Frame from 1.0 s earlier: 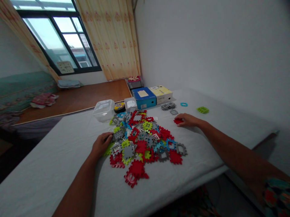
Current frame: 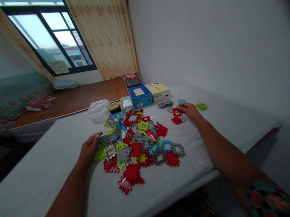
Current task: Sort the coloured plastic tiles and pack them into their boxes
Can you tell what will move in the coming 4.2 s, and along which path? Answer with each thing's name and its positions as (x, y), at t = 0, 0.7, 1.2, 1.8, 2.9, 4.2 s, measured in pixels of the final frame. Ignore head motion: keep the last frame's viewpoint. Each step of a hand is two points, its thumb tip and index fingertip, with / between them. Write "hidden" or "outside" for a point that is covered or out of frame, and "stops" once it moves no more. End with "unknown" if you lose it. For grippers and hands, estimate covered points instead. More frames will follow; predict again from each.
red open-centred tile: (177, 113) (174, 112) (173, 112) (185, 119) hidden (185, 120)
solid red tile: (162, 130) (162, 130) (162, 130) (162, 130) (177, 121) (177, 121)
left hand: (100, 136)/(103, 134) (101, 137)/(104, 135) (101, 137)/(104, 135) (102, 137)/(104, 136) (102, 137)/(105, 136) (107, 136)/(108, 133)
right hand: (175, 109)/(176, 109) (164, 126)/(162, 122) (173, 117)/(171, 111) (184, 118)/(182, 115) (179, 119)/(178, 119) (157, 131)/(158, 128)

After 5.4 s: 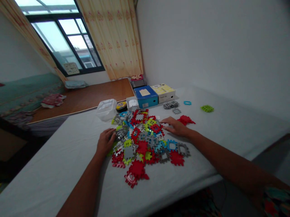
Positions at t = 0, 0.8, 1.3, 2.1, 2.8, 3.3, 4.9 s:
red tile with clear window: (156, 128) (164, 122) (186, 113) (184, 119) stops
clear square insert: (159, 137) (159, 137) (159, 137) (159, 137) (160, 134) (177, 113) (207, 117)
right hand: (164, 128)/(160, 123) (169, 120)/(166, 119) (191, 111)/(189, 110) (185, 117)/(184, 115) (161, 139)/(157, 134) (176, 115)/(173, 115) (203, 115)/(203, 111)

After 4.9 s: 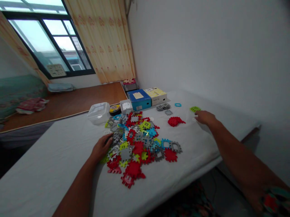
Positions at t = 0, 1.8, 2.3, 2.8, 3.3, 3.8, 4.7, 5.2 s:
small blue square insert: (152, 131) hidden (178, 104) stops
lime green open-centred tile: (146, 125) (146, 125) (148, 124) (151, 127) (180, 102) (201, 107) (198, 109) (198, 109)
small grey square insert: hidden hidden hidden hidden hidden hidden (155, 128) (166, 111)

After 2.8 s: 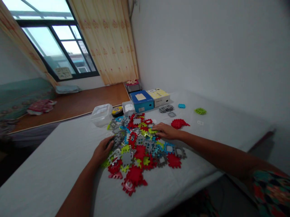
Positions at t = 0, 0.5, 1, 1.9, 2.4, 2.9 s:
lime green open-centred tile: (153, 131) (184, 104) (206, 108) (204, 111) stops
small grey square insert: hidden hidden hidden (158, 131) (169, 113) (172, 114)
right hand: (157, 135)/(151, 132) (188, 104)/(185, 102) (209, 107)/(209, 107) (160, 138)/(152, 132) (169, 116)/(168, 112) (176, 116)/(171, 112)

